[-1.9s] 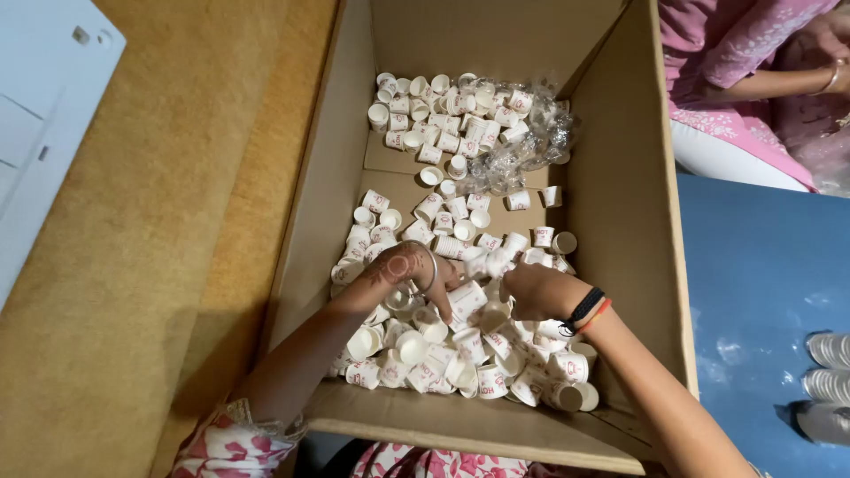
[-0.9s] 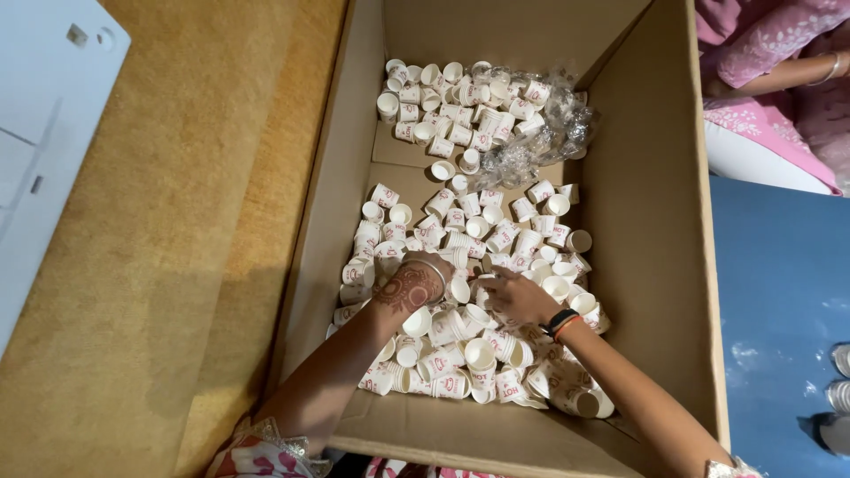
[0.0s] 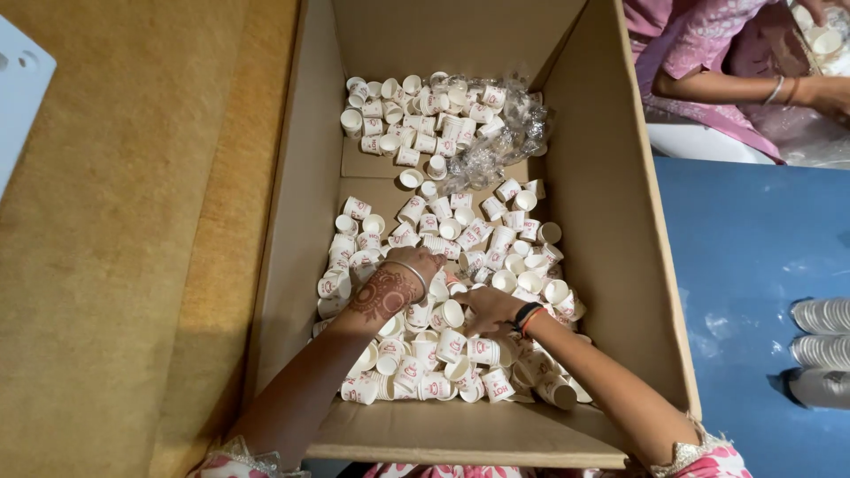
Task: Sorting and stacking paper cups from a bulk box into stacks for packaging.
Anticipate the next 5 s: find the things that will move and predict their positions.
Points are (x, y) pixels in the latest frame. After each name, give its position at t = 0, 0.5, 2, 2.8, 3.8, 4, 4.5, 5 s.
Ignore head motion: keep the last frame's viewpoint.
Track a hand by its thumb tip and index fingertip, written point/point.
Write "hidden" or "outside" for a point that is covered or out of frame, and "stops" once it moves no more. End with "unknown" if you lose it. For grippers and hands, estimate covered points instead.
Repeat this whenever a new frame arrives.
tall stack of white paper cups: (436, 280) (432, 280) (426, 199) (447, 226) (455, 249) (484, 261) (457, 262) (452, 254)
short stack of white paper cups: hidden hidden hidden (455, 294) (496, 250) hidden hidden hidden
left hand: (417, 295)/(439, 263) (415, 302)/(440, 261) (450, 201)/(429, 181) (467, 239)/(447, 205) (470, 277)/(465, 238) (489, 283)/(481, 234) (487, 261)/(487, 235) (475, 255)/(471, 226)
right hand: (471, 337)/(453, 303) (497, 340)/(469, 337) (480, 274)/(468, 265) (463, 311)/(447, 291) (484, 253)/(476, 232) (530, 198)/(484, 196) (503, 237)/(492, 239) (504, 334)/(502, 316)

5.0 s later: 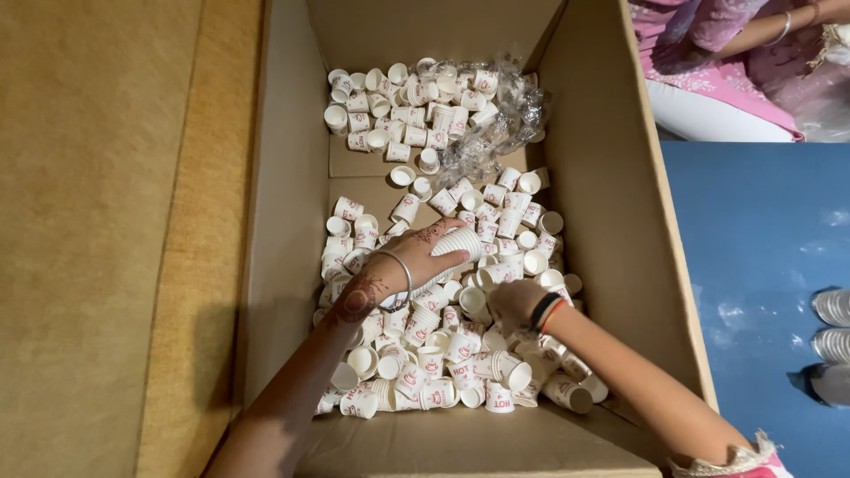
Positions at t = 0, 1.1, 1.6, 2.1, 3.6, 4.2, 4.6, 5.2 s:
tall stack of white paper cups: (442, 256) (445, 247) (472, 245) (574, 173) (498, 264) (511, 256) (498, 261) (499, 248)
clear plastic sleeve: hidden hidden hidden (468, 166) (442, 296) (465, 294) (449, 288) (447, 280)
left hand: (467, 258)/(463, 224) (461, 236)/(452, 204) (487, 209)/(469, 190) (467, 175)/(466, 166) (471, 255)/(464, 248) (473, 270)/(483, 248) (453, 256)/(460, 259) (461, 253)/(464, 242)
right hand: (506, 334)/(504, 314) (449, 283)/(488, 205) (459, 277)/(520, 180) (575, 179)/(609, 132) (497, 278)/(523, 204) (510, 276)/(545, 195) (505, 288)/(521, 190) (502, 271)/(538, 181)

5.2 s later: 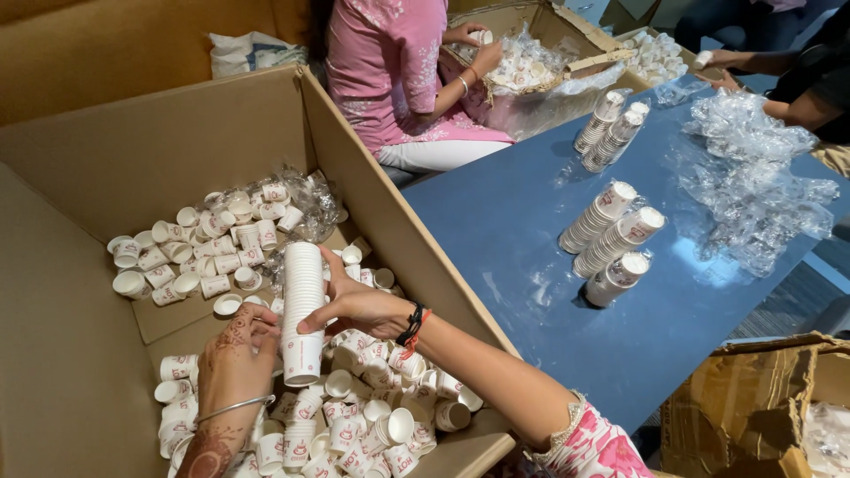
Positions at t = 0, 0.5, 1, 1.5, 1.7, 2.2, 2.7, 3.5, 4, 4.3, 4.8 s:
tall stack of white paper cups: (303, 313) (317, 291) (326, 270) (336, 255) (312, 273) (280, 317) (255, 326) (297, 360) (333, 359) (307, 331) (311, 268)
clear plastic sleeve: (272, 365) (281, 360) (272, 326) (304, 318) (296, 320) (284, 338) (266, 333) (297, 360) (333, 359) (307, 331) (311, 268)
left hand: (273, 335)/(273, 324) (270, 329)/(277, 332) (278, 329)/(274, 300) (310, 341)/(298, 296) (308, 336)/(288, 293) (293, 328)/(281, 283) (308, 342)/(302, 299) (295, 314)/(292, 306) (292, 330)/(286, 302) (239, 309)/(230, 295) (244, 302)/(259, 285)
right hand: (306, 331)/(315, 246) (311, 306)/(358, 231) (317, 284)/(375, 214) (311, 292)/(376, 205) (297, 305)/(335, 231) (297, 338)/(298, 330) (305, 367)/(287, 343) (295, 335)/(307, 324) (300, 306)/(299, 289) (324, 327)/(285, 277) (299, 307)/(291, 286)

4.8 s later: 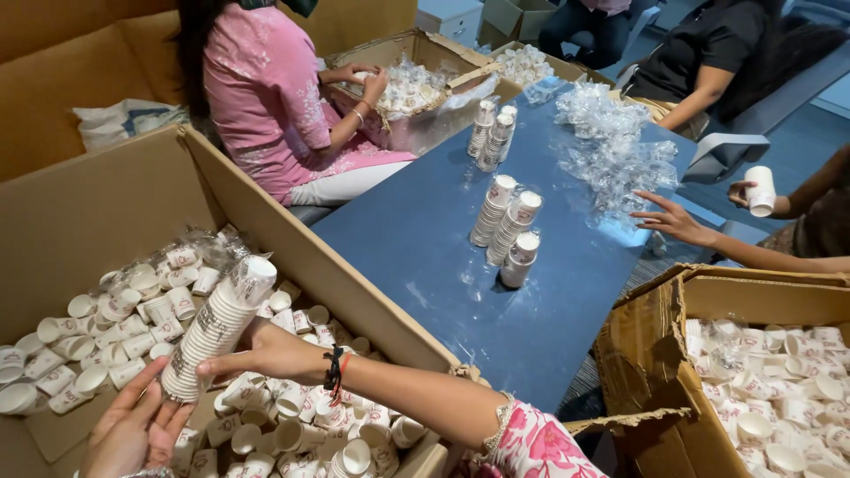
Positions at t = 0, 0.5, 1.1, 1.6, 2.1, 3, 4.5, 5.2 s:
tall stack of white paper cups: (219, 329) (215, 331) (230, 307) (433, 239) (509, 268) (521, 272) stops
clear plastic sleeve: (219, 329) (215, 331) (230, 307) (433, 239) (509, 268) (521, 272) stops
stack of white paper cups: hidden hidden hidden hidden hidden hidden (247, 407) (204, 409)
left hand: (151, 386)/(166, 363) (184, 389)/(168, 362) (174, 389)/(165, 357) (152, 385)/(159, 362) (174, 379)/(181, 360) (191, 387)/(198, 367) (254, 405)/(246, 380) (229, 410)/(212, 387)
right hand: (204, 373)/(194, 354) (205, 377)/(194, 360) (204, 354)/(221, 295) (396, 290)/(402, 270) (478, 303)/(505, 297) (329, 430)/(304, 414) (271, 431)/(204, 401) (281, 428)/(281, 415)

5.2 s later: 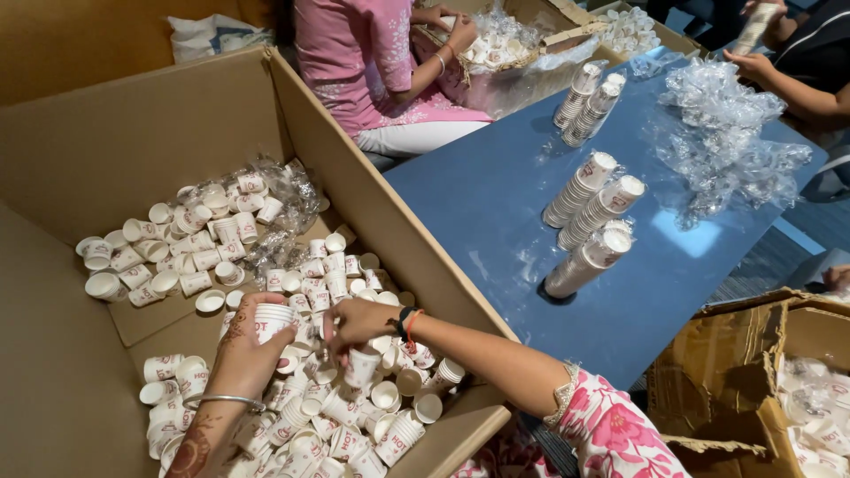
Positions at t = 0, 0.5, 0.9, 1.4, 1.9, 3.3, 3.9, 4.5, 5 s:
stack of white paper cups: (272, 323) (308, 357) (295, 347) (292, 344) (285, 322) (252, 334) (253, 337) (266, 319) (278, 319)
left hand: (294, 329)/(280, 304) (331, 367)/(303, 334) (317, 353)/(292, 323) (311, 350)/(284, 325) (308, 333)/(268, 279) (255, 348)/(252, 321) (256, 356)/(262, 333) (275, 345)/(282, 321) (305, 334)/(275, 310)
right hand: (333, 356)/(333, 344) (380, 434)/(357, 430) (385, 455)/(375, 436) (381, 401)/(378, 394) (285, 312)/(278, 283) (343, 394)/(319, 380) (251, 451)/(243, 442) (274, 438)/(257, 421) (308, 377)/(298, 349)

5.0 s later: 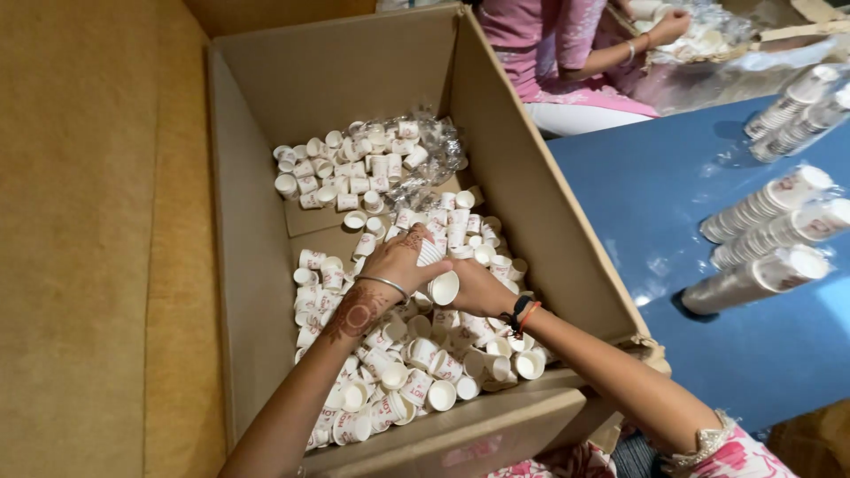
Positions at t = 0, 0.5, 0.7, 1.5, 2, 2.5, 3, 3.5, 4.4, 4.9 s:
stack of white paper cups: (429, 247) (419, 239) (420, 245) (415, 225) (416, 218) (429, 226) (417, 235) (421, 231) (397, 264) (421, 270)
short stack of white paper cups: (444, 285) (440, 265) (434, 274) hidden hidden hidden hidden hidden hidden hidden
short stack of white paper cups: hidden hidden hidden hidden hidden hidden hidden (424, 306) (440, 243) hidden
left hand: (449, 267)/(426, 240) (435, 260)/(417, 223) (434, 275)/(415, 228) (433, 234)/(416, 204) (436, 224)/(414, 194) (444, 238)/(425, 200) (425, 249)/(405, 212) (431, 246)/(411, 207) (401, 289)/(395, 248) (433, 250)/(431, 260)
right hand: (438, 305)/(434, 280) (438, 295)/(438, 237) (430, 301)/(435, 225) (451, 209)/(428, 203) (476, 314)/(469, 305) (490, 334)/(460, 316) (456, 290)/(457, 284) (432, 320)/(430, 311) (449, 244)/(445, 253) (412, 283)/(444, 218)

